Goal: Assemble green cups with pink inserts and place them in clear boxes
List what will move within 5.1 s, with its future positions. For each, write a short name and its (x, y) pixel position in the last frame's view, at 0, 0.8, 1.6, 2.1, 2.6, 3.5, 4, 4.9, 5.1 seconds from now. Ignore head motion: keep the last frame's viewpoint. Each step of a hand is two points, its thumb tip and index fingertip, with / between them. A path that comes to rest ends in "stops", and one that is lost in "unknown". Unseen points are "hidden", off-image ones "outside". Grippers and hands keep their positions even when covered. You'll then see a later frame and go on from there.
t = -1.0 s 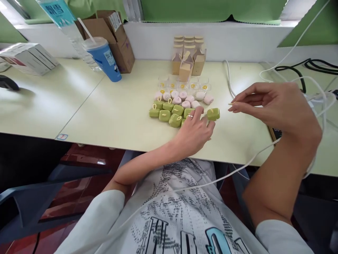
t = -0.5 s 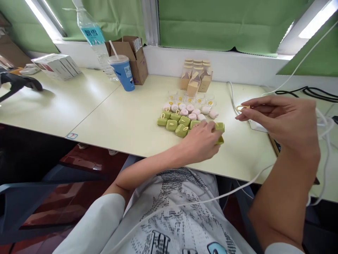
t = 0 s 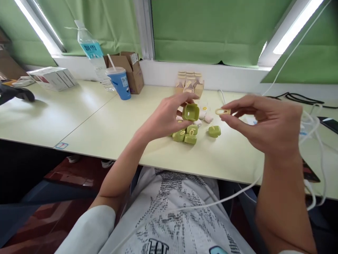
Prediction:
green cup: (191, 112) (196, 119) (200, 106) (199, 102) (200, 102) (198, 110) (199, 113) (203, 117) (202, 116)
small yellow loop: (222, 111) (202, 121) (198, 98) (203, 103) (207, 107) (210, 114) (211, 115) (214, 116) (214, 117)
left hand: (190, 121)/(200, 101) (202, 127)/(213, 101) (204, 101)/(198, 105) (207, 99)/(197, 113) (211, 119)/(206, 94) (209, 127)/(211, 102) (211, 131)/(212, 107) (209, 134)/(212, 112) (209, 133)/(210, 111)
right hand: (220, 116)/(224, 110) (204, 119)/(194, 116) (202, 115)/(196, 100) (203, 114)/(209, 117) (207, 106)/(205, 106) (213, 114)/(211, 119) (208, 121)/(211, 122) (211, 120)/(217, 123) (210, 120)/(216, 123)

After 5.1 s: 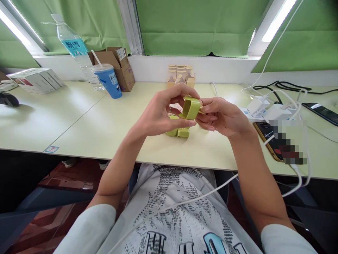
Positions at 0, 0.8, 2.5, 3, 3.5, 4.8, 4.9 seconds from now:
green cup: (191, 108) (194, 106) (195, 126) stops
small yellow loop: (201, 107) hidden (192, 124) stops
left hand: (197, 124)/(197, 102) (196, 121)/(206, 88) (135, 90)/(130, 89) (152, 90)/(150, 91) (152, 93)/(151, 93) (154, 132)/(155, 133) (153, 163)/(164, 170)
right hand: (197, 111)/(204, 114) (194, 108)/(194, 97) (246, 104)/(243, 114) (215, 91)/(207, 93) (209, 92)/(206, 94) (217, 110)/(218, 120) (217, 122)/(219, 130)

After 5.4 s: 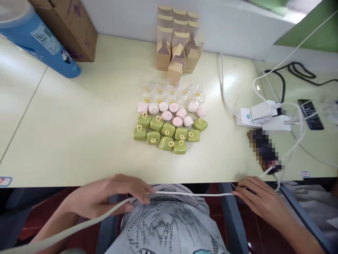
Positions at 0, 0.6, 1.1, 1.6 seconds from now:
left hand: outside/(161, 224) (112, 110)/(106, 102) (146, 74)/(142, 73) (150, 68)/(146, 71)
right hand: (237, 189)/(234, 193) (247, 69)/(243, 86) (204, 72)/(202, 76) (197, 74)/(191, 73)

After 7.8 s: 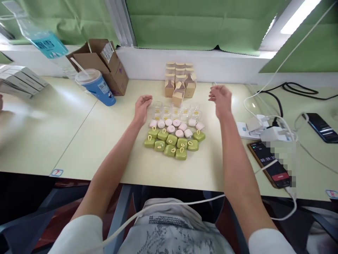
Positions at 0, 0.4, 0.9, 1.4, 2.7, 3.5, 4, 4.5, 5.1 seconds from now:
green cup with yellow loop: (199, 135) (199, 135) (199, 135) (199, 135) hidden (177, 86) (181, 88) (179, 93) (183, 90)
pink insert: (200, 126) (200, 126) (200, 126) (200, 126) (215, 95) (194, 82) (192, 86) (190, 88) (187, 83)
left hand: (154, 99)/(151, 98) (159, 105)/(155, 100) (159, 106)/(155, 100) (159, 106)/(156, 101) (204, 139)/(199, 137) (182, 98)/(178, 77) (178, 93)/(176, 78) (181, 95)/(184, 86) (186, 102)/(186, 71)

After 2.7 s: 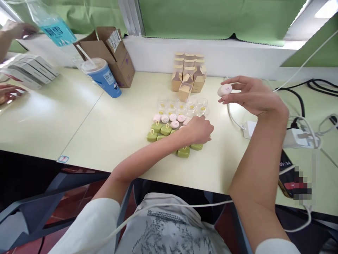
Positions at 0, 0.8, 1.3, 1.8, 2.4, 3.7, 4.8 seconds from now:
green cup with yellow loop: hidden (184, 76) (188, 80) (185, 84) (190, 80) (192, 76) (194, 77)
pink insert: (226, 90) (203, 71) (200, 76) (198, 77) (195, 70) stops
left hand: (209, 137)/(204, 135) (189, 89)/(185, 65) (184, 84)/(183, 68) (188, 84)/(191, 76) (192, 93)/(195, 57) (204, 87)/(199, 63) (199, 87)/(202, 65)
right hand: (219, 102)/(223, 88) (199, 75)/(208, 59) (193, 88)/(199, 65) (189, 84)/(195, 71) (192, 75)/(198, 72) (195, 78)/(207, 76) (205, 76)/(209, 70)

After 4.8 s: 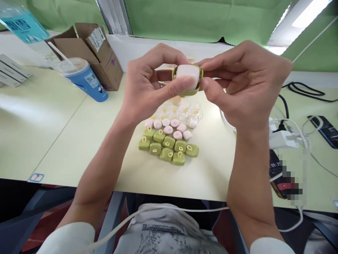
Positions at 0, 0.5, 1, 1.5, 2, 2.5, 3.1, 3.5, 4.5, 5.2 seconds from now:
green cup with yellow loop: (187, 83) (188, 90) (179, 98) (184, 98) (186, 96) (186, 94) (189, 86) (189, 76) (217, 71) (213, 134)
pink insert: (187, 75) (187, 86) (181, 97) (185, 96) (185, 94) (186, 91) (186, 85) (183, 72) hidden hidden
left hand: (194, 96)/(197, 71) (196, 93)/(189, 85) (184, 103)/(185, 96) (193, 94)/(189, 93) (196, 96)/(187, 89) (202, 96)/(185, 87) (198, 99)/(186, 76) (187, 68)/(184, 73) (194, 97)/(197, 71) (138, 107)/(138, 105)
right hand: (201, 83)/(206, 77) (183, 90)/(196, 85) (178, 96)/(187, 94) (182, 96)/(190, 94) (186, 95)/(194, 93) (188, 88)/(188, 88) (203, 78)/(187, 88) (181, 85)/(181, 62) (204, 84)/(210, 61) (216, 126)/(215, 121)

